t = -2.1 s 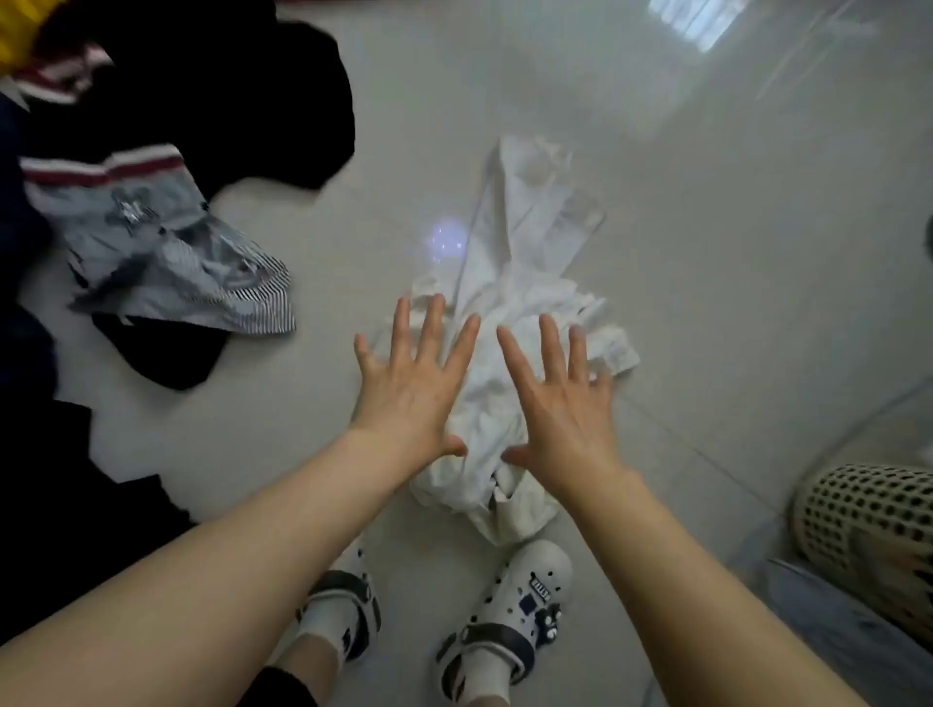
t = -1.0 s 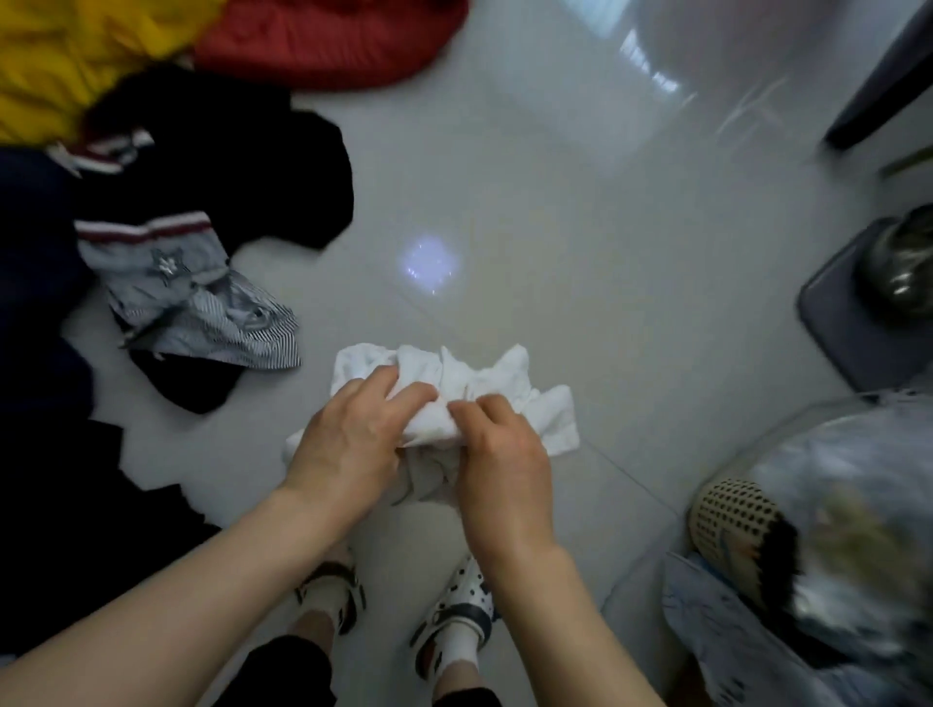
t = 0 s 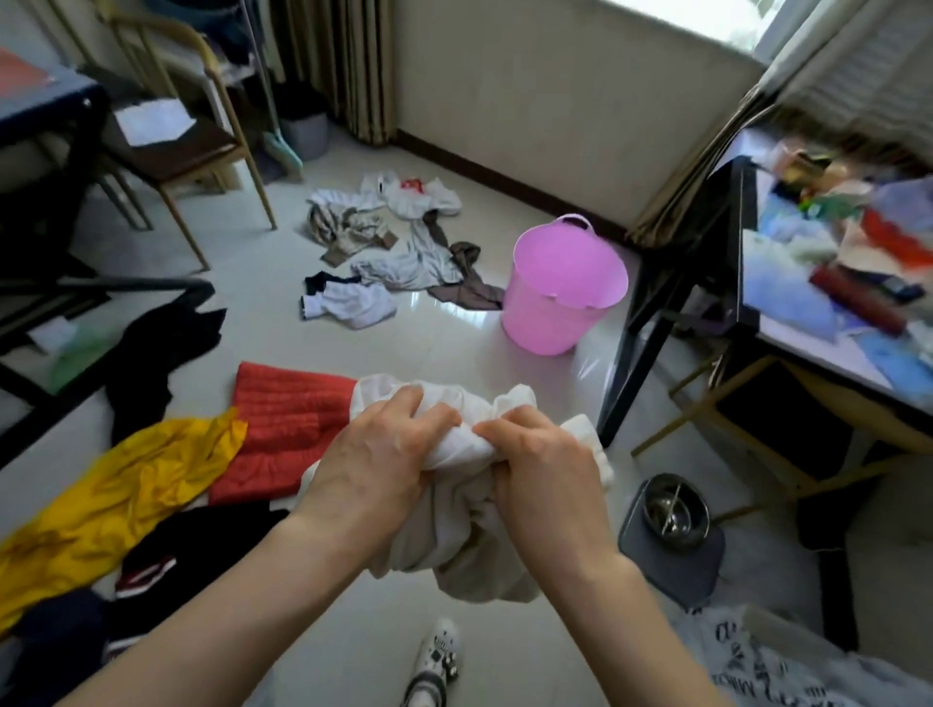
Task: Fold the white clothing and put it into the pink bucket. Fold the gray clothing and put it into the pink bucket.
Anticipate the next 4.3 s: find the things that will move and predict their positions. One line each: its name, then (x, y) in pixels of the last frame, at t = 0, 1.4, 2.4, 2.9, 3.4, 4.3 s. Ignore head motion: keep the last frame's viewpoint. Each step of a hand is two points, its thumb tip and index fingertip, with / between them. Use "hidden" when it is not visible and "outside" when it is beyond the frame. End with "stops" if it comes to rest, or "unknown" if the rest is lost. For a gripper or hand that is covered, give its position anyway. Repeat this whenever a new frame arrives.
plain white garment: (459, 474) (577, 244) (543, 280) stops
gray top with brown sleeves: (430, 267) (430, 267) (430, 267) (430, 267) (430, 267) (441, 224)
left hand: (421, 460)/(452, 427) (596, 113)/(607, 108) (535, 136)/(541, 128) (461, 178)/(469, 165) (436, 260)/(432, 236) (430, 225)/(437, 217)
right hand: (497, 454)/(468, 444) (628, 110)/(617, 108) (584, 140)/(582, 128) (496, 189)/(496, 170) (451, 254)/(447, 232) (446, 223)/(440, 220)

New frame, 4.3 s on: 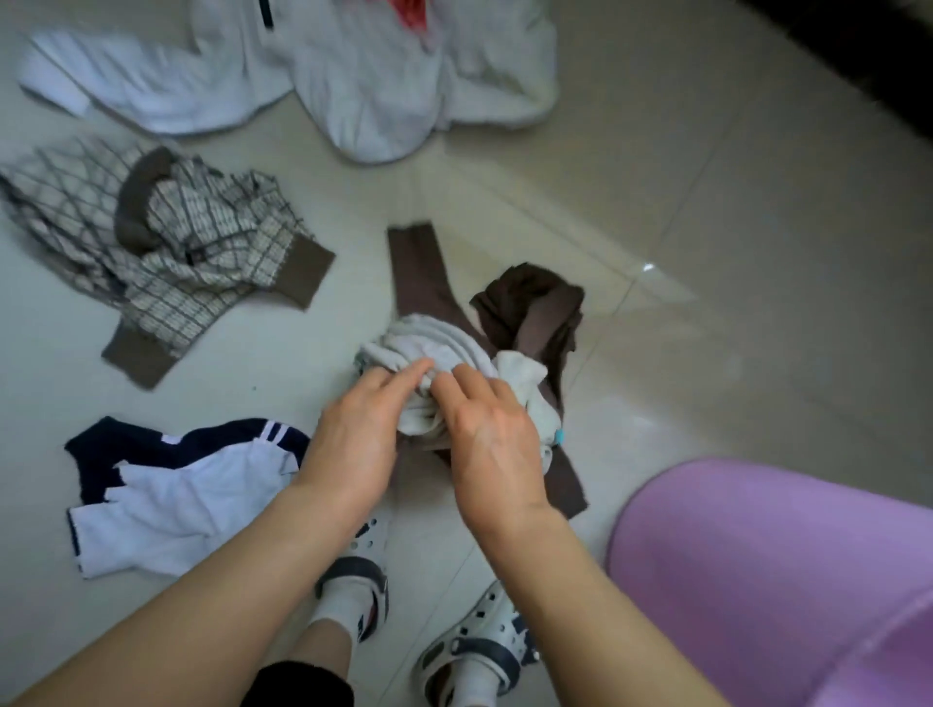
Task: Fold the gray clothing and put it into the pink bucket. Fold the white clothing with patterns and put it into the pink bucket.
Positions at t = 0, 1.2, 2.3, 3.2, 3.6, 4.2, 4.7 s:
white shirt with red print: (357, 66) (357, 66) (357, 66) (357, 66) (357, 66) (357, 66) (378, 107)

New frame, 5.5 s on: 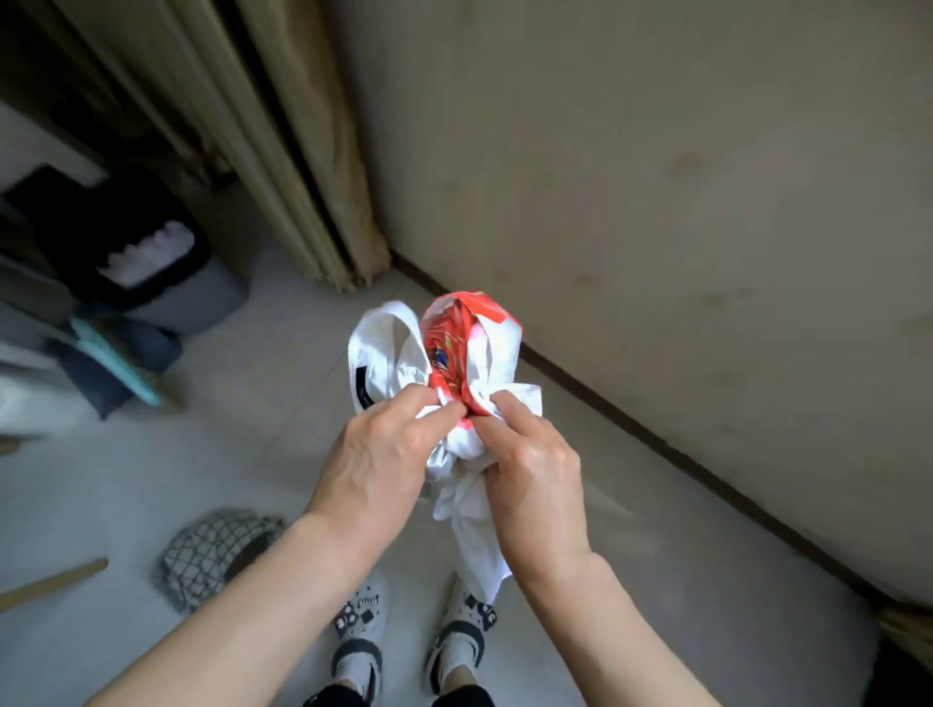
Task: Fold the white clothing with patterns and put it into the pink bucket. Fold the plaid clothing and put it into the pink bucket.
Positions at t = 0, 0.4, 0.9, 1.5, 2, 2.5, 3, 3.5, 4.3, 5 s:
white shirt with red print: (452, 401) (644, 490) outside outside outside stops
brown plaid sweater: (219, 554) (219, 554) (219, 554) (219, 554) (219, 554) (219, 554) (219, 554) (219, 554) (219, 554) (204, 627)
left hand: (418, 451)/(456, 410) outside unknown
right hand: (496, 450)/(478, 452) outside unknown

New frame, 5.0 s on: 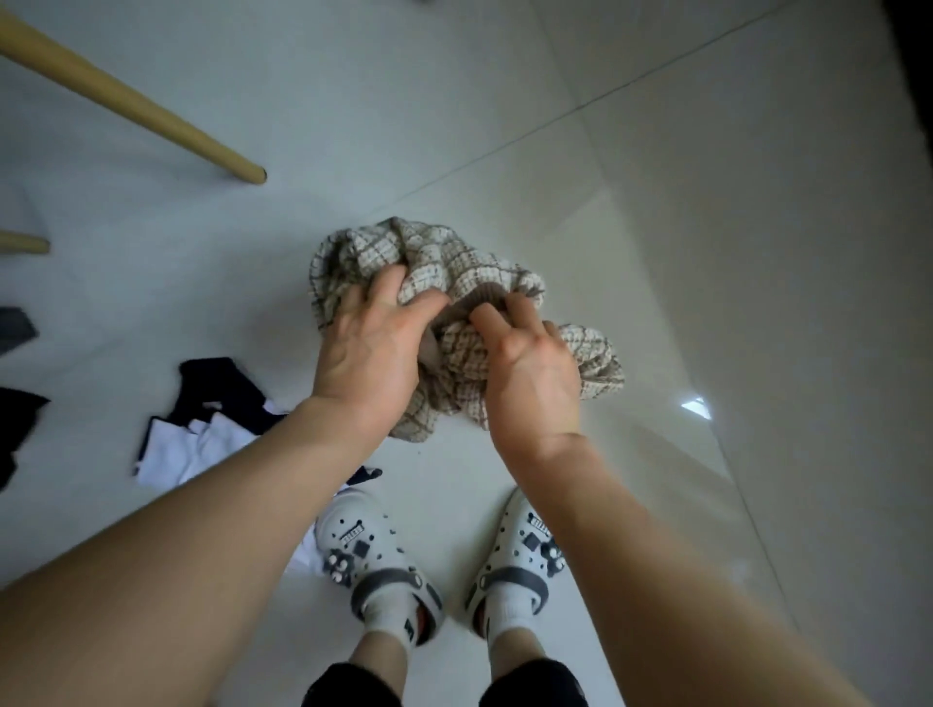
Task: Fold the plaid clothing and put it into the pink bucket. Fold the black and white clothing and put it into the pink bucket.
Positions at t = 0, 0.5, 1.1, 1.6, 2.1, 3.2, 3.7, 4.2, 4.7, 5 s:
brown plaid sweater: (445, 321) (868, 241) outside outside outside stops
black and white garment: (211, 445) (211, 445) (211, 445) (211, 445) (211, 445) (211, 445) (211, 445) (250, 575) outside hidden

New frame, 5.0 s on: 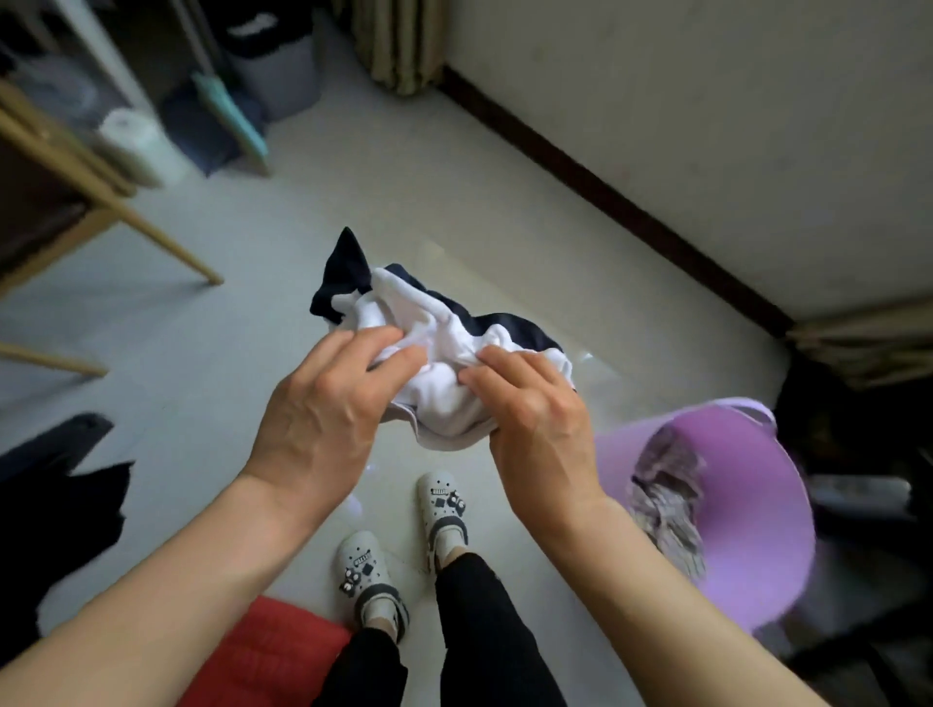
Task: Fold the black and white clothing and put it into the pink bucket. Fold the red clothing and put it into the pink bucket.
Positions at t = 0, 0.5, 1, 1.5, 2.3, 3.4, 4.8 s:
black and white garment: (437, 357) (734, 499) (765, 540) (672, 525) stops
red quilted vest: (270, 656) (270, 656) (270, 656) (270, 656) (270, 656) (270, 656) (263, 687)
left hand: (391, 399)/(416, 362) outside outside outside unknown
right hand: (494, 400)/(472, 390) outside outside outside unknown

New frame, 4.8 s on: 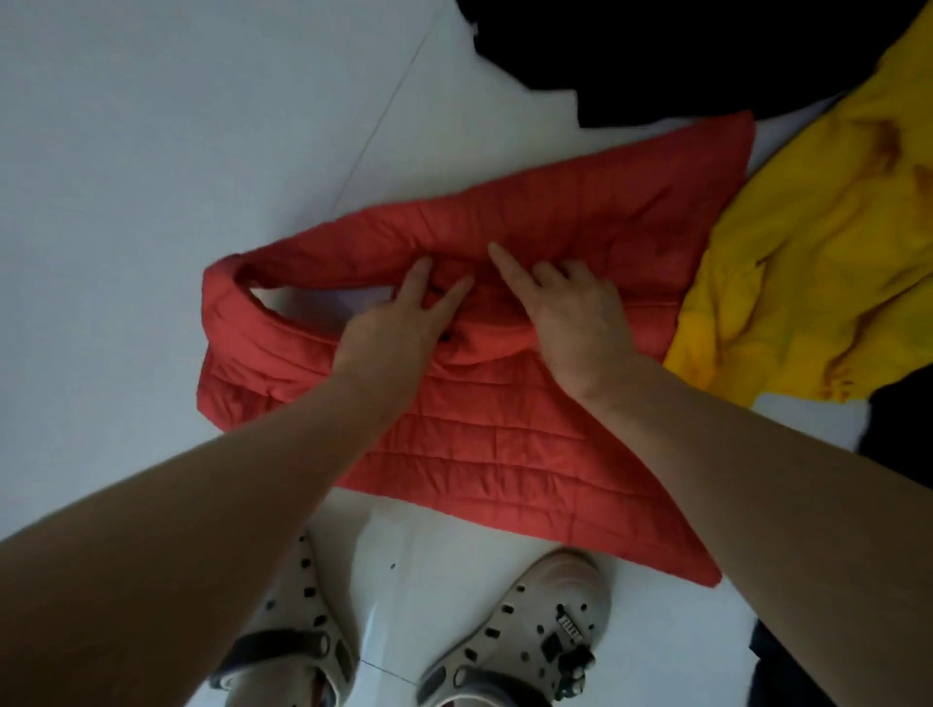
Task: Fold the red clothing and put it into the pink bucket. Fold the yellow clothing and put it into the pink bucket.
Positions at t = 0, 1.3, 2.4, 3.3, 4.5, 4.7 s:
red quilted vest: (481, 350) hidden outside outside hidden hidden

